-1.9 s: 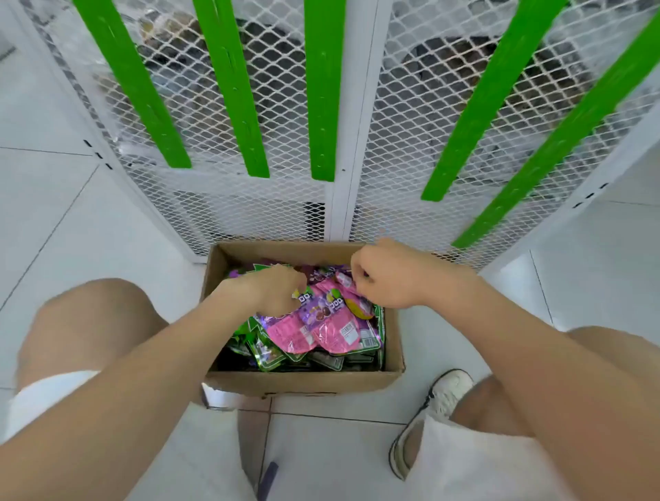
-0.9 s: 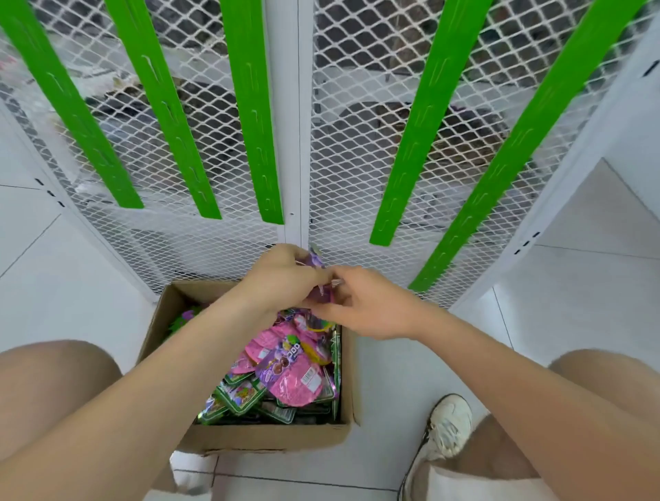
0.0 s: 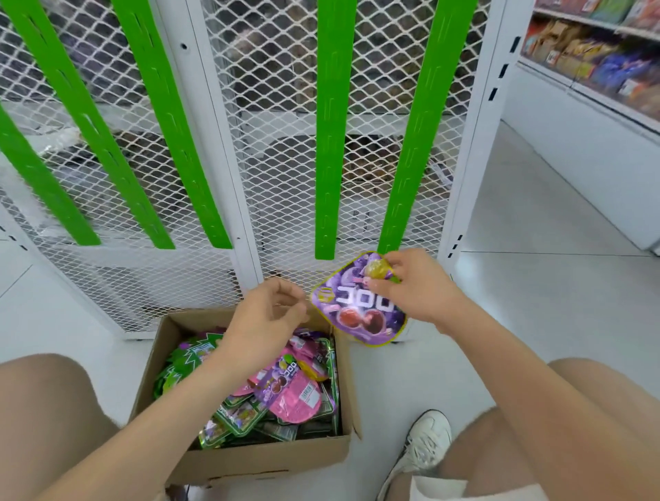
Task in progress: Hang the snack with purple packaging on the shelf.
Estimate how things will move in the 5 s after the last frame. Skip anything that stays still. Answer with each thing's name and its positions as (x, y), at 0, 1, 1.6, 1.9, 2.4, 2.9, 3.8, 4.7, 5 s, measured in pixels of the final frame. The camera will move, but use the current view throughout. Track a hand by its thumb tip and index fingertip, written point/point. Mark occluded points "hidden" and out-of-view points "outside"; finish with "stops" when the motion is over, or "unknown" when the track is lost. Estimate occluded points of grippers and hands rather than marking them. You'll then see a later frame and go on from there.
purple grape candy pouch: (361, 301) (410, 276) (394, 306) (403, 343) (372, 390) (368, 393) (374, 378) (402, 339) (389, 332)
purple grape candy pouch: (292, 394) (292, 394) (292, 394) (292, 394) (292, 394) (292, 394) (292, 394) (315, 369) (318, 366)
long green plastic hanging strip: (425, 119) (418, 139) (396, 172) (389, 193) (384, 211) (382, 212) (394, 215) (437, 211) (413, 198)
left hand: (303, 305)/(302, 299) (384, 242)/(369, 265) (358, 262)/(356, 274) (350, 327)/(349, 331) (346, 348)/(343, 364) (351, 351)/(361, 359) (309, 361)/(320, 356) (304, 379)/(332, 370) (313, 378)/(335, 371)
right hand: (368, 284)/(374, 284) (391, 266)/(396, 260) (394, 273)/(413, 292) (390, 309)/(404, 323) (366, 356)/(385, 376) (364, 350)/(382, 374) (384, 344)/(391, 358) (422, 324)/(426, 328) (409, 332)/(419, 326)

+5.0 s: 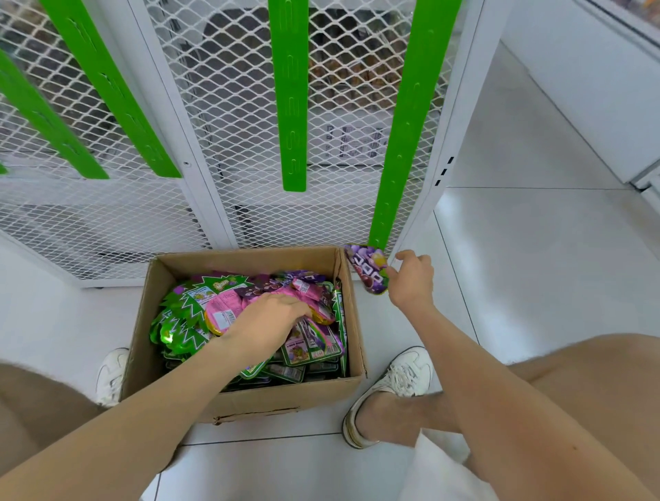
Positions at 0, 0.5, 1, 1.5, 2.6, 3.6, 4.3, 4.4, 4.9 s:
purple grape candy pouch: (368, 268) (345, 250) (345, 250) (345, 250) hidden hidden hidden hidden hidden
purple grape candy pouch: (297, 307) (290, 310) (257, 295) (314, 307) (355, 261) (344, 275) (348, 241) stops
long green plastic hanging strip: (411, 114) (411, 114) (411, 114) (411, 114) (382, 95) (374, 101) (386, 101) stops
left hand: (287, 319)/(311, 311) (275, 293)/(280, 299) (257, 274)/(246, 283) (318, 279)/(301, 261) (345, 226)/(345, 238) (341, 228)/(328, 250) (255, 310)/(258, 289) (246, 332)/(250, 292) (220, 320)/(228, 314)
right hand: (389, 269)/(400, 262) (349, 315)/(358, 313) (310, 317)/(303, 302) (325, 271)/(338, 277) (358, 249)/(367, 232) (354, 240)/(360, 263) (341, 289)/(344, 275) (325, 300)/(321, 295) (300, 334)/(295, 337)

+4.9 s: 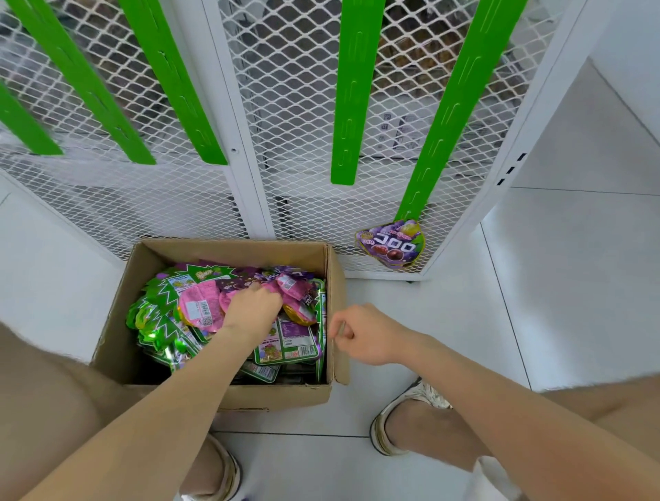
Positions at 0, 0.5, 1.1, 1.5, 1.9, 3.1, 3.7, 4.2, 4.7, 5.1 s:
purple grape candy pouch: hidden (317, 296) (359, 282) (408, 242) (420, 231) (401, 227) (401, 227) (401, 227) (401, 227) hidden
purple grape candy pouch: hidden hidden hidden hidden hidden hidden (267, 296) (344, 261) (387, 275) (422, 217)
long green plastic hanging strip: (455, 108) (455, 108) (455, 108) (455, 108) (483, 62) (481, 50) stops
left hand: (255, 313)/(263, 306) (314, 260)/(316, 269) (366, 267)/(370, 265) (402, 228)/(395, 215) (421, 197)/(422, 198) (282, 290)/(283, 274) (259, 302)/(257, 315) (309, 247)/(318, 250) (368, 257)/(369, 254) (399, 218)/(398, 176)
right hand: (339, 335)/(333, 338) (329, 304)/(332, 269) (380, 282)/(385, 256) (410, 222)/(411, 227) (430, 191)/(422, 203) (350, 292)/(340, 297) (324, 317)/(315, 321) (368, 271)/(368, 270) (389, 255)/(398, 250) (432, 196)/(431, 195)

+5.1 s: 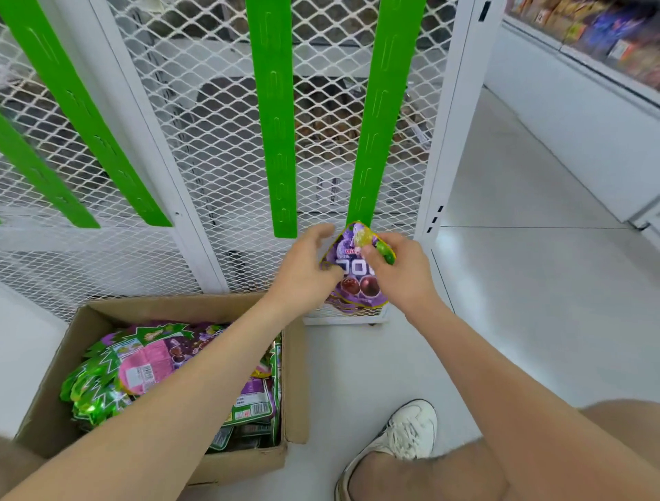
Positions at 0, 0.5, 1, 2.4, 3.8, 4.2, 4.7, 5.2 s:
purple grape candy pouch: (359, 267) (362, 264) (361, 271) (336, 276) stops
purple grape candy pouch: (146, 368) (146, 368) (146, 368) (145, 369) (354, 270) (362, 241) (360, 257) (354, 261)
long green plastic hanging strip: (383, 112) (389, 112) (384, 114) (374, 133) (374, 133) (388, 95) stops
left hand: (336, 269)/(334, 230) (358, 220)/(364, 232) (355, 214)/(363, 230) (213, 385)/(197, 355) (324, 268)/(326, 241) (341, 224)/(356, 213) (355, 206)/(353, 220) (358, 199)/(355, 225)
right hand: (365, 247)/(365, 246) (376, 230)/(382, 252) (373, 228)/(369, 245) (268, 386)/(263, 392) (366, 241)/(368, 251) (376, 198)/(372, 217) (376, 212)/(384, 244) (371, 215)/(373, 240)

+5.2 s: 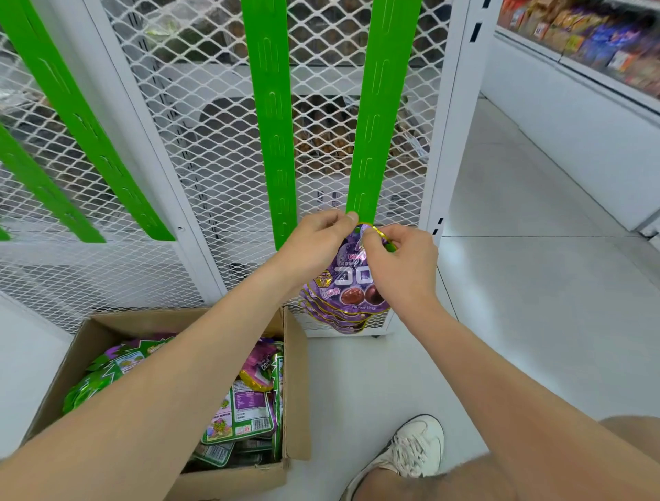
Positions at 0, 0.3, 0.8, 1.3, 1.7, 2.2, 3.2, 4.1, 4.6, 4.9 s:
purple grape candy pouch: (354, 274) (352, 281) (337, 276) stops
purple grape candy pouch: hidden hidden (256, 367) (256, 367) (251, 370) (286, 309) (365, 240) (366, 248) (359, 268) (366, 272)
long green plastic hanging strip: (378, 112) (378, 114) (367, 143) (367, 143) (367, 143) (367, 143) (367, 143) (392, 67) (383, 81) (379, 81)
left hand: (357, 213)/(355, 238) (353, 216)/(351, 237) (245, 350)/(250, 338) (243, 377)/(252, 360) (248, 366)/(249, 366) (244, 296)/(253, 298) (338, 225)/(340, 184) (355, 203)/(364, 209) (349, 200)/(357, 206) (343, 201)/(353, 204)
right hand: (370, 228)/(373, 253) (370, 239)/(379, 269) (301, 348)/(290, 350) (283, 399)/(280, 407) (298, 385)/(294, 395) (316, 329)/(319, 329) (376, 213)/(382, 224) (387, 190)/(392, 199) (370, 221)/(376, 230) (372, 208)/(374, 212)

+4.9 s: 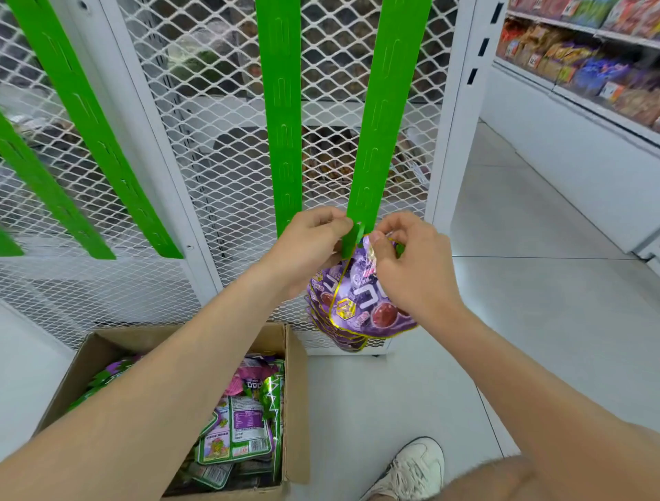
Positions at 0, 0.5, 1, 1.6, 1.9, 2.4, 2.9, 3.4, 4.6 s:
purple grape candy pouch: (369, 293) (360, 271) (359, 274) (356, 301) (360, 267) (360, 279) (358, 272) (361, 278) (358, 266)
long green plastic hanging strip: (384, 119) (391, 113) (392, 117) (385, 120) (391, 114) (393, 115) (392, 114) (395, 116) (396, 160)
left hand: (348, 225)/(357, 228) (363, 219)/(366, 228) (361, 218)/(362, 235) (360, 209)/(351, 239) (363, 215)/(362, 238) (368, 214)/(364, 238) (363, 217)/(366, 240) (376, 208)/(357, 246) (233, 402)/(244, 368)
right hand: (375, 233)/(377, 236) (380, 219)/(379, 228) (382, 219)/(382, 228) (373, 247)/(372, 255) (386, 218)/(385, 233) (387, 228)/(386, 248) (386, 222)/(386, 230) (384, 222)/(384, 237) (274, 376)/(275, 373)

